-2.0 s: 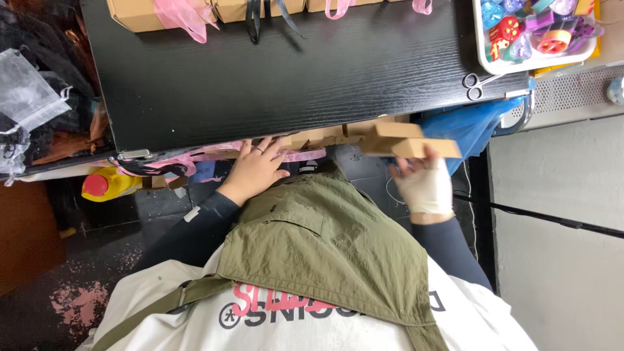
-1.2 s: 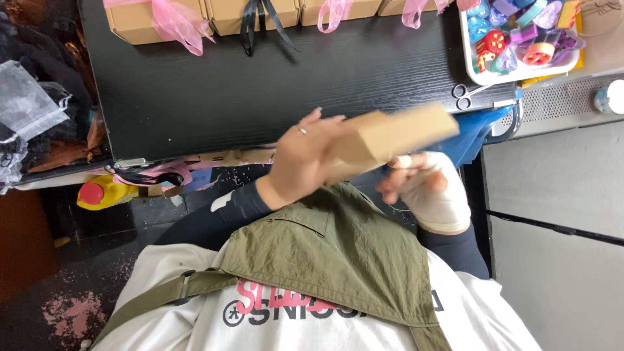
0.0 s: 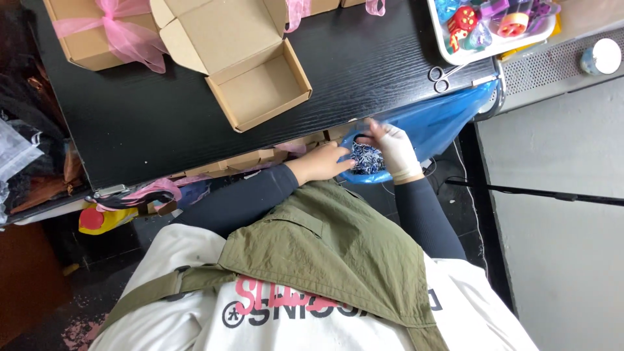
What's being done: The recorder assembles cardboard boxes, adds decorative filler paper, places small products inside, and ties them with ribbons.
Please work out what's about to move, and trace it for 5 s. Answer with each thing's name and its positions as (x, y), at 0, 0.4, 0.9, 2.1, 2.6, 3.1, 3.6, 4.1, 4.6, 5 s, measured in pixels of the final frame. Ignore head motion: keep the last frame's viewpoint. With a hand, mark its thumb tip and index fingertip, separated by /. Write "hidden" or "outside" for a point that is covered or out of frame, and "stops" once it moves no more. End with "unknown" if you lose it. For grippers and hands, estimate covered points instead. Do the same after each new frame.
blue plastic bag: (421, 130) (415, 127) (417, 131) (410, 128) (413, 131) (403, 125) (391, 131) stops
bunch of blue and white shredded paper: hidden hidden (380, 135) (429, 126) (513, 137) (425, 149) (339, 152) (334, 116) (282, 129) (299, 136)
left hand: (352, 164)/(350, 153) (351, 164)/(352, 149) (351, 155)/(349, 134) (358, 156)/(356, 156) (346, 161)/(339, 156) (341, 165)/(354, 153) (324, 118)/(359, 128) (304, 102)/(328, 79) (245, 100)/(312, 61) (291, 115)/(309, 114)
right hand: (375, 125)/(366, 126) (373, 144)/(383, 125) (379, 145)/(380, 131) (431, 125)/(430, 119) (547, 152)/(517, 128) (441, 115)/(425, 144) (345, 155)/(348, 124) (287, 170)/(263, 148) (279, 207)/(254, 156) (296, 132)/(294, 69)

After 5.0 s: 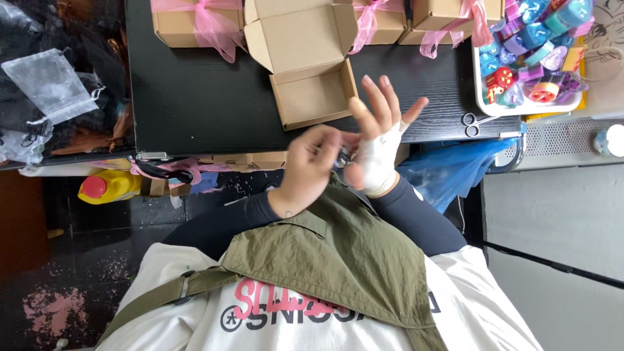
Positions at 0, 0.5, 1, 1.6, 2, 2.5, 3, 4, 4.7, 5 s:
bunch of blue and white shredded paper: (341, 156) (317, 113) (317, 104) (317, 114) stops
purple star-shaped toy: hidden hidden hidden hidden hidden hidden hidden hidden (392, 108) (373, 109)
left hand: (339, 137)/(351, 139) (300, 124)/(330, 80) (316, 154)/(307, 125) (317, 143)/(304, 109) (308, 155)/(296, 125) (311, 141)/(294, 121) (302, 133)/(297, 114) (299, 131)/(293, 112) (301, 133)/(300, 115) (302, 133)/(302, 117)
right hand: (349, 151)/(354, 98) (346, 179)/(346, 130) (325, 175)/(318, 117) (353, 177)/(337, 116) (336, 179)/(324, 119) (328, 171)/(326, 115) (467, 78)/(481, 72) (509, 76)/(551, 60) (393, 120)/(423, 98) (377, 127)/(407, 95)

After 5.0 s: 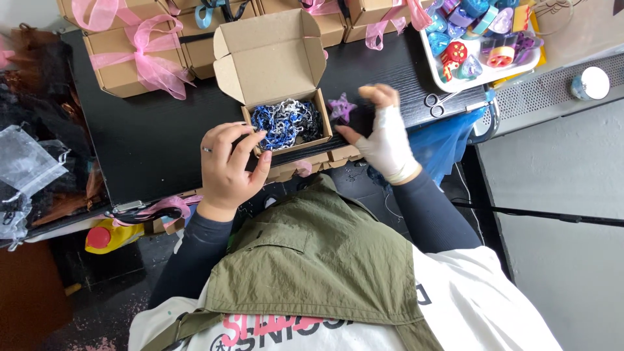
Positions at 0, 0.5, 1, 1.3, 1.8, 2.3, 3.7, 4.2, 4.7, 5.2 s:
purple butterfly-shaped toy: hidden hidden (499, 65) (382, 117) (376, 104) (363, 115) stops
black organza pouch: hidden hidden hidden hidden hidden hidden hidden hidden (41, 113) outside
white organza pouch: (27, 163) (27, 163) (27, 163) (27, 163) (27, 163) (27, 163) outside outside stops
left hand: (268, 149)/(262, 133) (268, 152)/(263, 137) (254, 140)/(254, 138) (245, 149)/(234, 130) (242, 169)/(247, 143) (259, 138)/(252, 145) (44, 142)/(44, 136) (66, 126)/(64, 128) (49, 100)/(23, 108) outside
right hand: (344, 125)/(363, 90) (538, 45)/(563, 27) (525, 59)/(551, 46) (390, 99)/(391, 82) (383, 88)/(382, 73) (384, 85)/(383, 71) (379, 89)/(379, 80) stops

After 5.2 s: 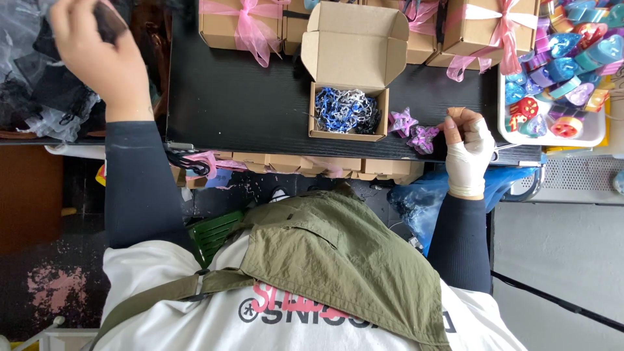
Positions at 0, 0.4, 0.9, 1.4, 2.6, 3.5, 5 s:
purple butterfly-shaped toy: (422, 138) (422, 138) (422, 138) (422, 138) (452, 133) (358, 181) (348, 192)
black organza pouch: (107, 21) (93, 44) (312, 142) (339, 184) (335, 169) (350, 179) (351, 188)
left hand: (107, 16)/outside (92, 23)/(95, 18) (282, 124)/(282, 124) (288, 128)/(316, 124) (344, 179)/(342, 157) (338, 184)/(349, 161) (338, 163)/(363, 171)
right hand: (448, 120)/(451, 113) (460, 120)/(465, 112) (365, 167)/(391, 132) (355, 195)/(375, 158) (436, 148)/(478, 128) (366, 204)/(382, 163) (381, 195)/(377, 194)

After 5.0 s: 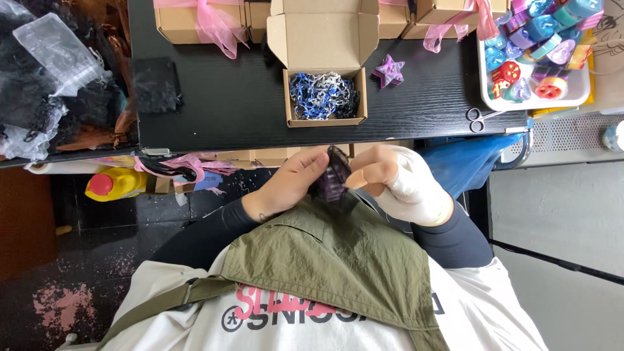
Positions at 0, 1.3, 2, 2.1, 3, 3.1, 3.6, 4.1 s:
purple butterfly-shaped toy: (331, 179) (302, 179) (324, 151) (326, 149) (352, 95) (341, 93) (306, 96) (301, 98)
black organza pouch: (331, 175) (306, 176) (328, 150) (330, 149) (353, 95) (342, 93) (308, 96) (304, 98)
black organza pouch: (156, 85) (156, 85) (166, 99) (138, 90) hidden hidden hidden hidden
left hand: (317, 151)/(345, 156) (274, 133)/(282, 138) (222, 127)/(205, 109) (187, 107)/(166, 94) (198, 85)/(193, 102) (263, 110)/(255, 107) (297, 128)/(295, 121) (298, 127)/(296, 118)
right hand: (362, 180)/(355, 180) (313, 193)/(326, 138) (341, 143)/(354, 118) (344, 141)/(358, 118) (361, 113)/(386, 82) (352, 108)/(373, 75) (322, 105)/(318, 77) (315, 95)/(313, 73)

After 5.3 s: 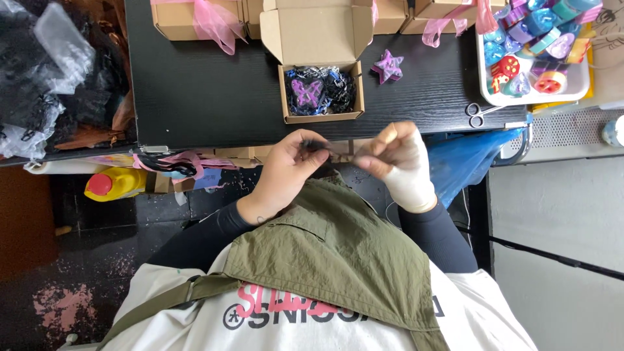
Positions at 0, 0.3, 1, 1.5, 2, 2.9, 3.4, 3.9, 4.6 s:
purple star-shaped toy: (388, 66) (388, 66) (388, 66) (388, 66) (388, 66) (404, 74) (346, 162) (326, 164) (333, 146)
black organza pouch: (331, 149) (338, 175) (337, 186) (337, 186) (328, 178) (309, 155) (327, 164) (322, 164) (333, 159)
left hand: (327, 157)/(327, 148) (325, 166)/(331, 134) (331, 171)/(332, 120) (326, 165)/(342, 135) (335, 208)/(352, 160) (312, 167)/(312, 142) (327, 174)/(330, 147) (326, 181)/(332, 148) (329, 169)/(337, 114)
right hand: (361, 163)/(384, 140) (386, 168)/(380, 147) (348, 175)/(359, 151) (343, 190)/(360, 170) (334, 198)/(338, 179) (386, 91)/(421, 55) (348, 188)/(363, 142) (337, 193)/(330, 156) (341, 158)/(367, 159)

